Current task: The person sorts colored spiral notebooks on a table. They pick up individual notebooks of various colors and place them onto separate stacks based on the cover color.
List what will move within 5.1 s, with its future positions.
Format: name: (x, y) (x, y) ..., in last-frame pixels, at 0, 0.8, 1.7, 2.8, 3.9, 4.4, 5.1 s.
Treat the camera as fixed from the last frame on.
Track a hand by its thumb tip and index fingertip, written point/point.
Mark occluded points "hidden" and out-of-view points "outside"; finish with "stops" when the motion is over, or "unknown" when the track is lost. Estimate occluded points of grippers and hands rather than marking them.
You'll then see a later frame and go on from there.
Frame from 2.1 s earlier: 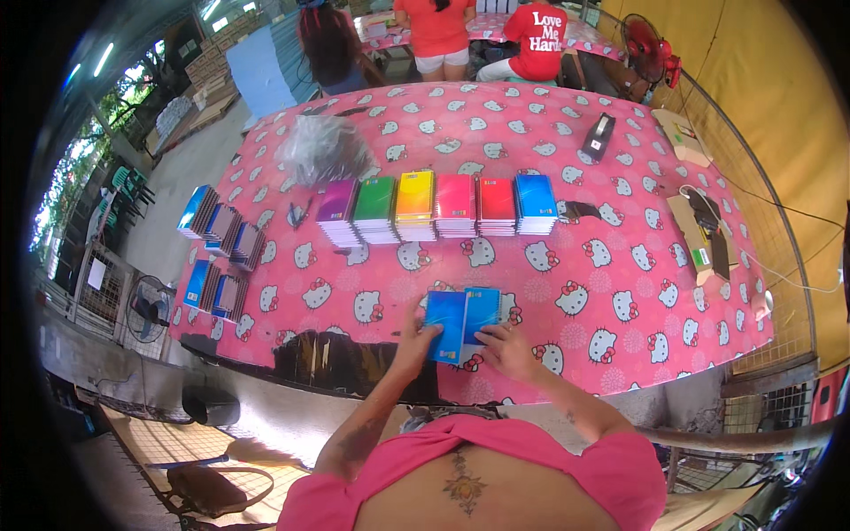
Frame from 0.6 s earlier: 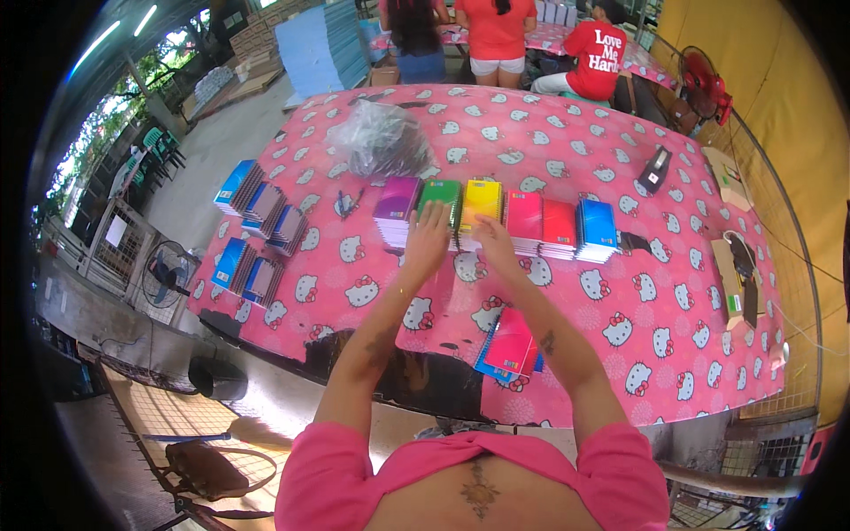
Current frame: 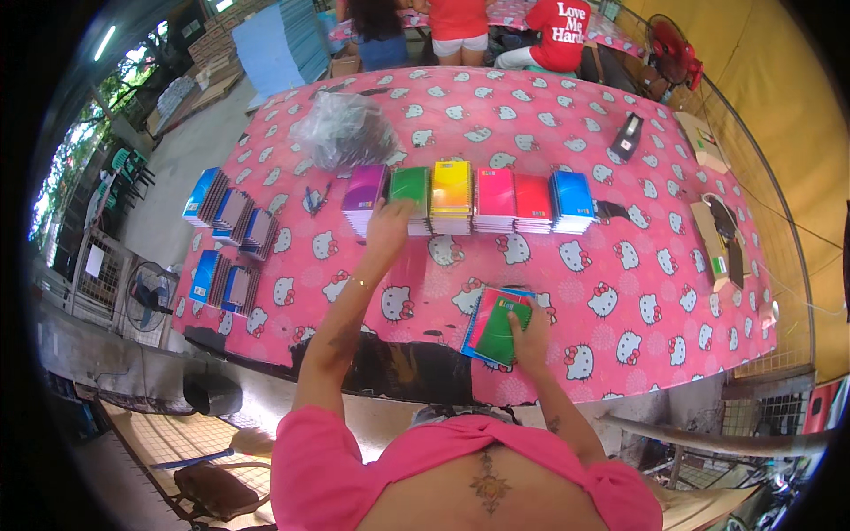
purple spiral notebook: (364, 187) (364, 187) (338, 186) (497, 337) hidden (526, 338) (526, 338)
red spiral notebook: (533, 196) (533, 196) (528, 213) (569, 304) (514, 329) (501, 329) hidden
yellow spiral notebook: (452, 186) (452, 186) (452, 186) (452, 186) (452, 186) (450, 191) (516, 325)
purple spiral notebook: hidden hidden (367, 191) (367, 191) (367, 191) (369, 185) (491, 330)
left hand: (405, 218)/(410, 202) (481, 359)/(489, 347) (354, 201)/(338, 192) (498, 322)/(519, 315) (502, 333)/(501, 310) (370, 218)/(368, 190) (503, 292)/(490, 286)
right hand: (514, 313)/(531, 295) (550, 287)/(543, 286) (543, 231)/(553, 205) (594, 311)/(609, 281) (498, 283)/(485, 250) (463, 208)/(456, 194) (532, 316)/(539, 305)

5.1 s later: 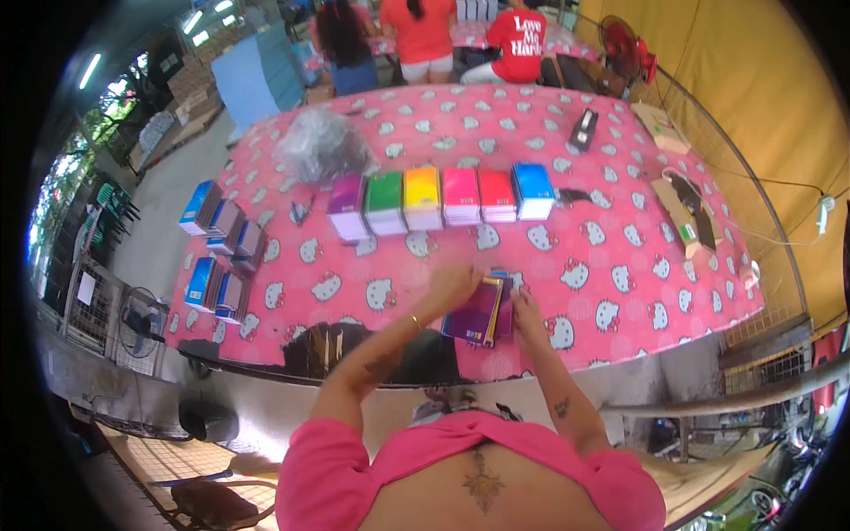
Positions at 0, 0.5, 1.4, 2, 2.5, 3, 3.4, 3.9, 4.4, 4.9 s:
bundle of assorted notebooks: hidden (493, 300) (500, 334) (366, 362) (187, 292) (193, 274) (193, 266) stops
blue spiral notebook: (534, 183) (534, 183) (534, 183) (534, 183) (534, 183) (534, 183) (534, 183) (534, 184) (468, 309) (437, 304)
left hand: (478, 271)/(466, 269) (470, 313)/(464, 282) (501, 344)/(509, 298) (371, 369)/(380, 350) (187, 290)/(191, 286) (175, 282)/(187, 282) (225, 264)/(205, 255) (450, 258)/(432, 216) (459, 322)/(438, 297) (462, 216)/(463, 192)
right hand: (508, 294)/(515, 286) (483, 318)/(502, 285) (491, 346)/(513, 302) (418, 319)/(397, 327) (227, 278)/(232, 273) (213, 271)/(238, 258) (483, 203)/(498, 192) (539, 205)/(546, 194) (485, 192)/(495, 183) (513, 187)/(515, 174)

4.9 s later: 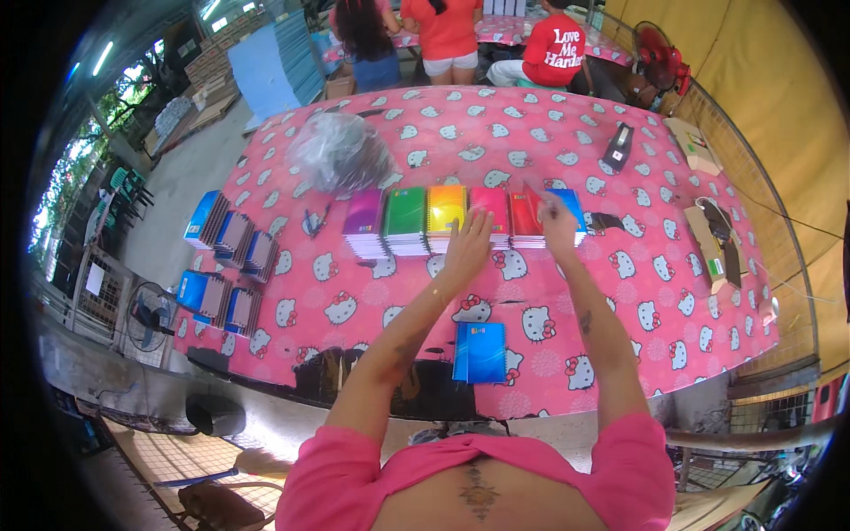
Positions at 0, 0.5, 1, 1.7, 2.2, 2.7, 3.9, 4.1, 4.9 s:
red spiral notebook: (531, 210) (486, 357) (495, 325) (495, 325) (495, 325) (495, 325) (495, 325) hidden hidden
pink spiral notebook: (489, 208) (474, 303) (472, 343) (472, 343) hidden hidden hidden hidden hidden
yellow spiral notebook: (446, 208) (446, 208) (436, 211) (481, 390) (481, 390) (481, 390) (481, 390) (481, 390) hidden
green spiral notebook: (405, 211) (405, 211) (393, 214) (452, 380) (452, 380) (452, 380) (452, 380) (452, 380) hidden
yellow spiral notebook: hidden hidden hidden (449, 212) (476, 349) (473, 348) (509, 350) (502, 350) hidden
green spiral notebook: hidden hidden hidden (405, 212) (403, 231) (401, 220) (484, 348) (484, 354) hidden
purple spiral notebook: (364, 212) (364, 212) (364, 212) (364, 212) (364, 212) (364, 212) (376, 205) (473, 333) hidden
left hand: (488, 244)/(491, 218) (454, 347)/(465, 334) (412, 236)/(413, 212) (427, 249)/(427, 229) (409, 268)/(417, 237) (406, 253)/(414, 230) (373, 233)/(377, 215) (450, 365)/(461, 343) (468, 375)/(463, 337)
right hand: (544, 214)/(547, 200) (508, 342)/(498, 338) (447, 238)/(441, 219) (477, 250)/(467, 229) (484, 384)/(479, 373) (487, 365)/(513, 335) (492, 356)/(512, 337) (495, 352)/(512, 335) (479, 379)/(510, 330)

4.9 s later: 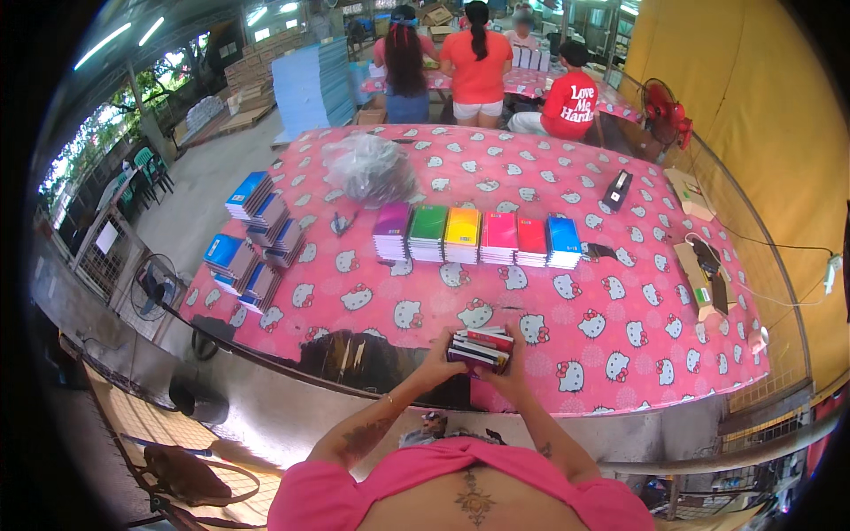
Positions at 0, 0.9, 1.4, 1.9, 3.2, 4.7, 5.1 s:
bundle of assorted notebooks: (481, 349) (476, 360) (485, 363) (475, 359) (498, 363) (214, 231) (228, 238)
left hand: (467, 364)/(466, 330) (469, 385)/(464, 338) (499, 389)/(497, 337) (490, 332)/(481, 329) (504, 375)/(501, 319) (208, 265)/(203, 246) (218, 270)/(209, 244)
right hand: (478, 365)/(510, 325) (465, 382)/(490, 346) (469, 381)/(488, 346) (465, 390)/(496, 359) (484, 386)/(503, 353) (216, 206)/(225, 207) (230, 221)/(239, 221)

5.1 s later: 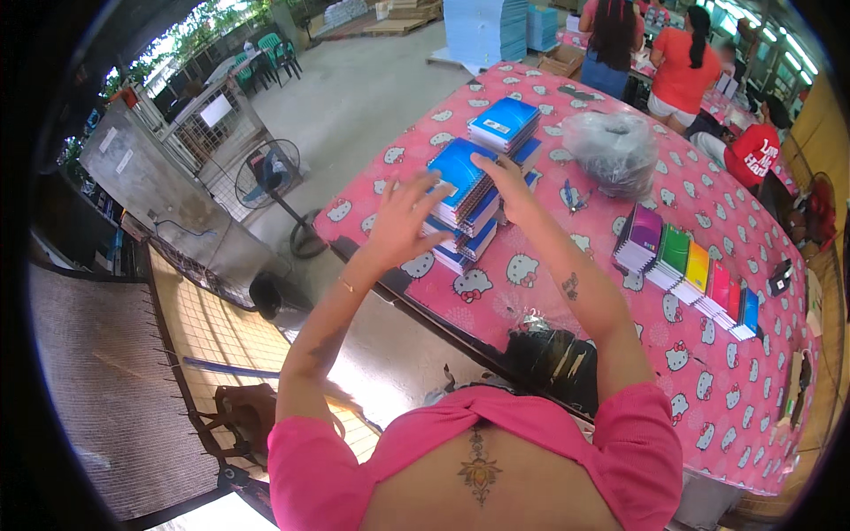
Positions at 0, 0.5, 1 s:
bundle of assorted notebooks: (461, 223) (445, 251) (456, 271)
bundle of assorted notebooks: (461, 179) (462, 199) (487, 227)
blue-topped stack of notebooks: (462, 248) (440, 259) (447, 278)
left hand: (434, 220)/(438, 182) (421, 216)/(436, 214) (437, 254)/(447, 247)
right hand: (470, 157)/(468, 155) (496, 229)/(475, 231) (488, 264)/(472, 266)

